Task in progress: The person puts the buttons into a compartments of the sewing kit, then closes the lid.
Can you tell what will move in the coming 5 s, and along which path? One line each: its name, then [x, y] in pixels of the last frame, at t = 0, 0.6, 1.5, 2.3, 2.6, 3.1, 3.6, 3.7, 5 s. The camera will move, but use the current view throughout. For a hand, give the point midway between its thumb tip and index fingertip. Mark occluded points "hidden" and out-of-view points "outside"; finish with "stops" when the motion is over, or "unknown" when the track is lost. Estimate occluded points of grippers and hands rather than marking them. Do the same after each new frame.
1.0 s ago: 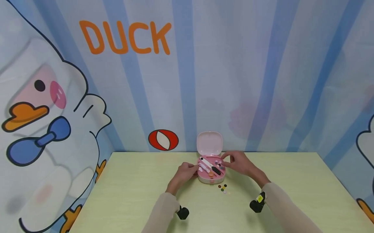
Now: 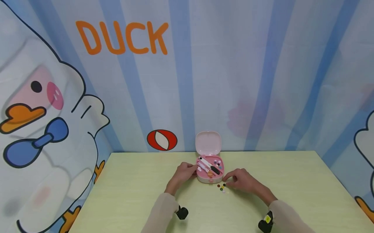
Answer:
black button: [224, 185] [224, 185] [227, 184] [227, 168] [223, 165] [222, 163] stops
right hand: [221, 178] [221, 179] [224, 178] [223, 164] [220, 162] [218, 160] [218, 157] [218, 158] [224, 187]

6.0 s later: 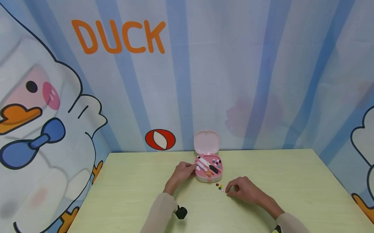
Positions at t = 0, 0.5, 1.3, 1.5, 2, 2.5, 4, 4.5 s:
cream button: [226, 193] [227, 193] [227, 174] [226, 169] [221, 164] [220, 163] hidden hidden
right hand: [222, 187] [223, 186] [223, 168] [222, 164] [217, 159] [216, 159] [220, 166] [220, 183]

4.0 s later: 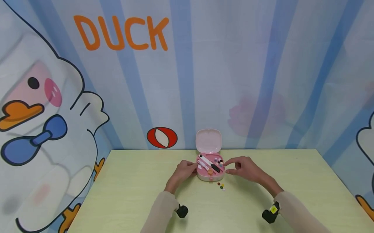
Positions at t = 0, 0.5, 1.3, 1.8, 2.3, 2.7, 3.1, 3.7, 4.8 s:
white button: [224, 190] [224, 190] [223, 190] [226, 188] [228, 174] [224, 165] [221, 161] [220, 160] hidden
right hand: [222, 165] [222, 183] [219, 185] [223, 181] [225, 169] [221, 160] [218, 158] [217, 156] [221, 179]

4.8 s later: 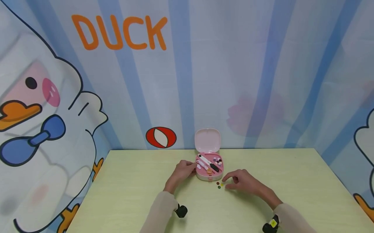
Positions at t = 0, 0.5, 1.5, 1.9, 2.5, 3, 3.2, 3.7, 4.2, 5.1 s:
yellow button: [222, 184] [221, 185] [226, 187] [228, 185] [227, 171] [223, 161] [221, 161] [217, 159] stops
right hand: [221, 179] [218, 180] [222, 181] [224, 178] [223, 166] [219, 158] [217, 157] [214, 156] [212, 154] [215, 165]

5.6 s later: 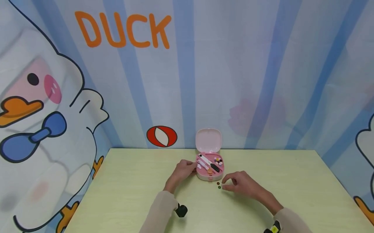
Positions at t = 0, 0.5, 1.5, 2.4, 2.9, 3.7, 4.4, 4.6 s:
dark green button: [219, 187] [219, 187] [220, 190] [221, 179] [219, 165] [215, 160] stops
right hand: [219, 181] [217, 183] [216, 185] [218, 175] [216, 162] [213, 155] stops

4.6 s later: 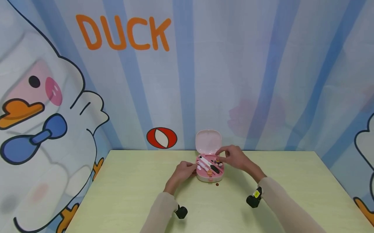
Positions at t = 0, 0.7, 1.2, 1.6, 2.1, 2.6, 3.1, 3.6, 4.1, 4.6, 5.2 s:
brown button: [217, 184] [217, 184] [217, 184] [217, 184] [218, 188] [222, 187] [224, 173] [220, 160] [216, 159] stops
right hand: [213, 154] [218, 178] [216, 181] [214, 180] [215, 182] [219, 180] [221, 168] [217, 158] [213, 155] [218, 145] [216, 139]

